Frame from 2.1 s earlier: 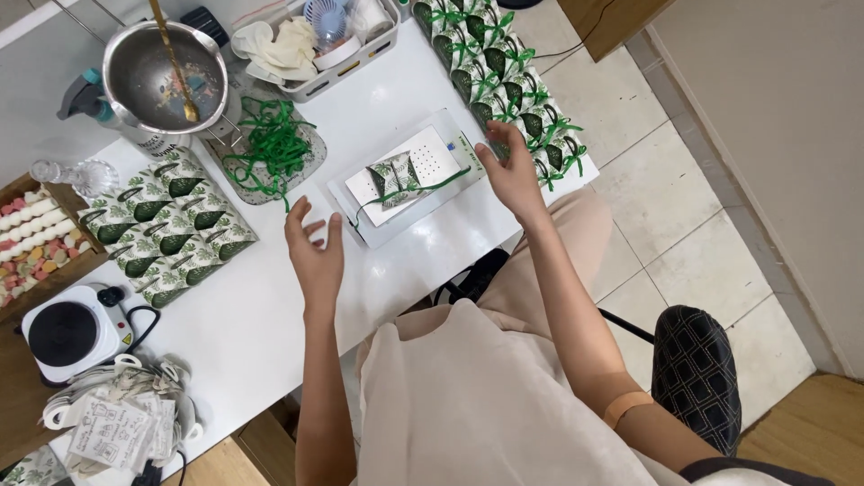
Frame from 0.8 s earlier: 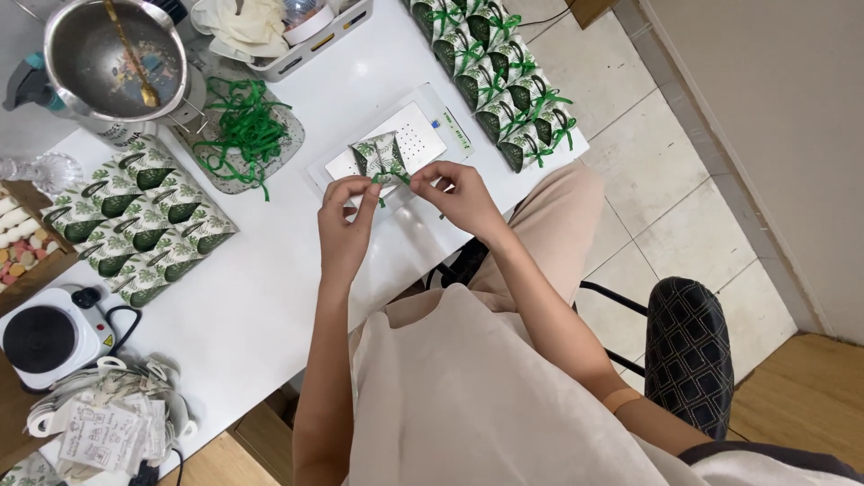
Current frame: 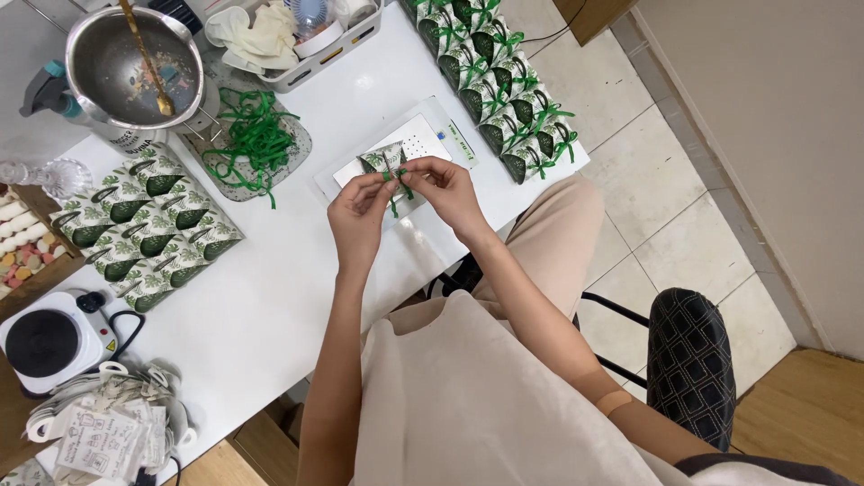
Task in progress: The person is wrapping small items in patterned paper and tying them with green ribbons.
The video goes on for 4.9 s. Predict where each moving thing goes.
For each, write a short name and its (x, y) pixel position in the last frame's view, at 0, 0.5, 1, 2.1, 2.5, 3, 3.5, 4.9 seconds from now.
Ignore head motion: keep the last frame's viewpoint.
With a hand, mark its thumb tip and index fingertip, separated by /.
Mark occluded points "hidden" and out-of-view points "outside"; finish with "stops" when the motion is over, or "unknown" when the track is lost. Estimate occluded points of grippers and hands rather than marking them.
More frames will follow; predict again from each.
left hand: (390, 183)/(386, 176) (398, 186)/(396, 171) (399, 185)/(395, 174) (398, 198)/(403, 185) (400, 201)/(405, 189) (402, 202)/(406, 191) (401, 175)/(392, 165) (403, 187)/(392, 172)

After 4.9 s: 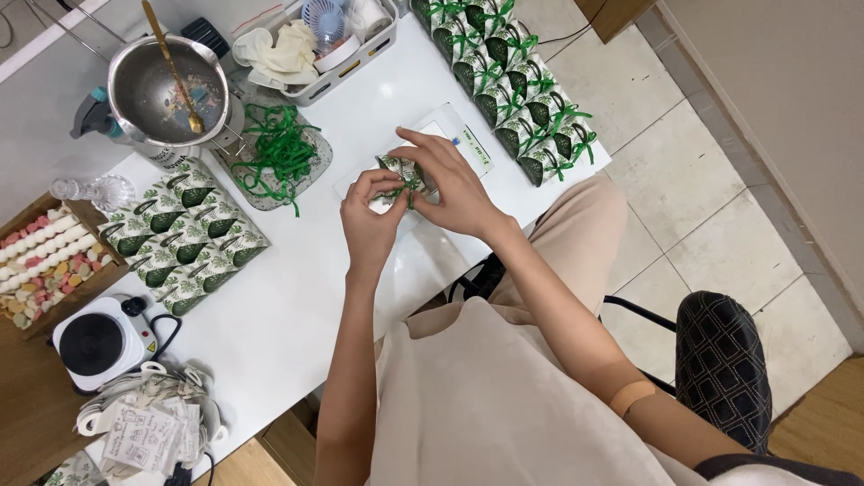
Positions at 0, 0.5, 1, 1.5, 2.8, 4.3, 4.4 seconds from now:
leaf-patterned paper gift box: (400, 175) (396, 183) (402, 197) (399, 195) stops
green ribbon: (404, 193) (389, 193) (383, 184) (384, 179) (381, 195) (403, 199) (399, 198)
left hand: (406, 190)/(394, 177) (384, 191)/(378, 182) (379, 189)/(375, 183) (380, 189)/(375, 185) (388, 212)/(385, 211) (410, 224)/(344, 180) (408, 219)/(345, 173)
right hand: (414, 194)/(398, 158) (397, 200)/(386, 179) (392, 184)/(389, 179) (392, 174)/(388, 170) (381, 160)/(387, 160) (425, 173)/(417, 157) (429, 183)/(419, 164)

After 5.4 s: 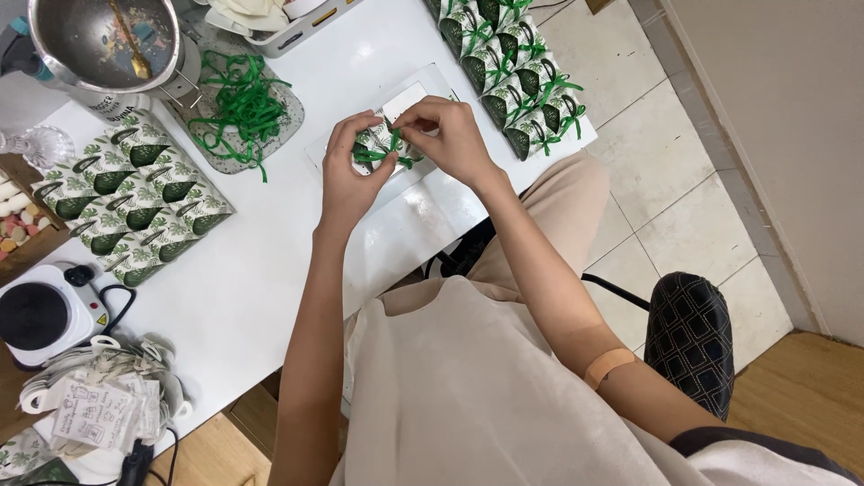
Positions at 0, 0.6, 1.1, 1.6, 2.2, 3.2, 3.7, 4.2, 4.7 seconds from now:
green ribbon: (383, 153) (398, 137) (399, 139) (402, 138) (406, 134) (393, 146) (388, 149) (405, 141) (414, 137)
left hand: (394, 157)/(380, 122) (393, 151)/(375, 116) (394, 150)/(376, 118) (394, 151)/(377, 118) (393, 152)/(374, 118) (395, 156)/(374, 118) (398, 168)/(357, 123) (394, 168)/(379, 166) (405, 157)/(355, 123)
right hand: (404, 129)/(398, 123) (418, 158)/(422, 137) (426, 161)/(430, 157) (434, 154)/(438, 154) (378, 208)/(379, 208) (411, 154)/(410, 120) (411, 137)/(405, 129) (399, 120)/(396, 112) (405, 106)/(399, 105)

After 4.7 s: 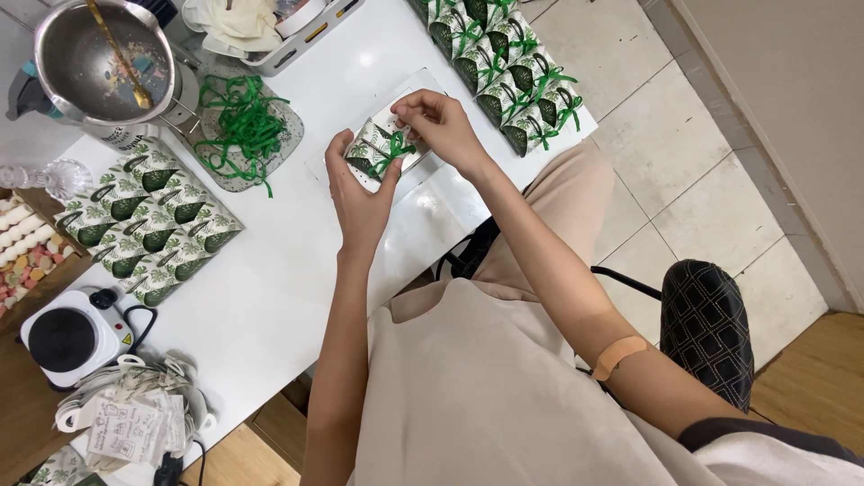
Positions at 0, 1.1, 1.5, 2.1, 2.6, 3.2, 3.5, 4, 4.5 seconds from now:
leaf-patterned paper gift box: (378, 150) (377, 1) (397, 20) (389, 23) (383, 15) (369, 6) stops
green ribbon: (394, 151) outside (411, 17) (401, 25) (394, 15) (381, 7) stops
left hand: (402, 163)/(351, 133) (384, 82)/(346, 32) (406, 79)/(386, 39) (406, 79)/(380, 57) (404, 71)/(383, 50) (407, 79)/(383, 57) (356, 134)/(347, 119) (294, 188)/(275, 185) (296, 193)/(296, 195)
right hand: (401, 113)/(395, 112) (504, 204)/(495, 203) (508, 207)/(498, 206) (497, 210)/(490, 211) (494, 212)/(487, 213) (493, 207)/(485, 204) (446, 178)/(440, 174) (377, 219)/(370, 218) (377, 223)/(371, 222)

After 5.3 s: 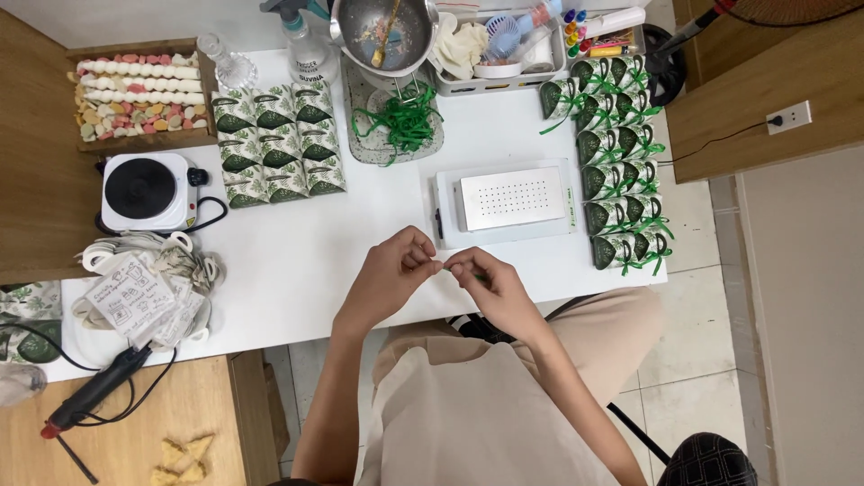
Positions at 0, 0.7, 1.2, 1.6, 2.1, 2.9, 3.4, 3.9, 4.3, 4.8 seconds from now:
leaf-patterned paper gift box: (323, 175) (330, 178) (404, 198) (530, 191) (543, 200) (544, 200) (543, 197) (575, 206) stops
green ribbon: (459, 269) (529, 290) (548, 283) (572, 241) (558, 208) (542, 198) (538, 196) (535, 187) (575, 192) (588, 166)
left hand: (442, 264)/(431, 261) (319, 181)/(313, 172) (388, 209)/(385, 199) (503, 199)/(511, 192) (515, 209)/(531, 178) (522, 211)/(533, 186) (519, 194)/(512, 192) (490, 158)/(490, 170) (525, 142)/(523, 152) (595, 174)/(600, 155)
right hand: (456, 271)/(448, 267) (528, 292)/(524, 294) (542, 284)/(537, 284) (567, 241)/(563, 239) (552, 208)/(555, 206) (543, 201)/(539, 199) (552, 198)/(550, 196) (587, 216)/(581, 210) (604, 194)/(610, 185) (604, 174)/(629, 149)

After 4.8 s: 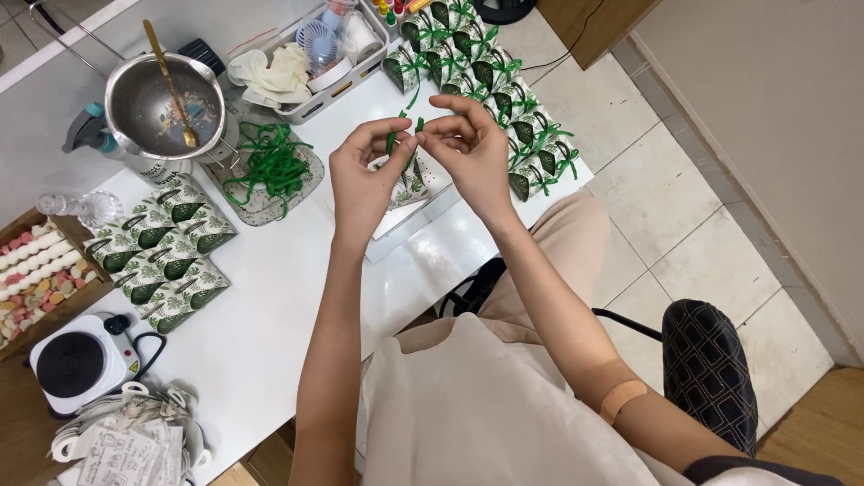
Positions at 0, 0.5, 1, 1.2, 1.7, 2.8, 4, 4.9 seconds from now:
green ribbon: (402, 139) (405, 139) (408, 152) (397, 152) (403, 159) (405, 183) (402, 194) (401, 198)
left hand: (413, 143)/(408, 123) (416, 146)/(413, 135) (408, 149)/(407, 140) (397, 139)/(397, 141) (393, 145)/(398, 147) (386, 208)/(385, 204) (342, 218)/(345, 218) (397, 211)/(383, 194)
right hand: (425, 137)/(434, 102) (421, 128)/(416, 121) (409, 125)/(413, 142) (408, 129)/(409, 145) (420, 161)/(416, 169) (423, 170)/(422, 176) (458, 168)/(455, 173) (425, 193)/(431, 162)

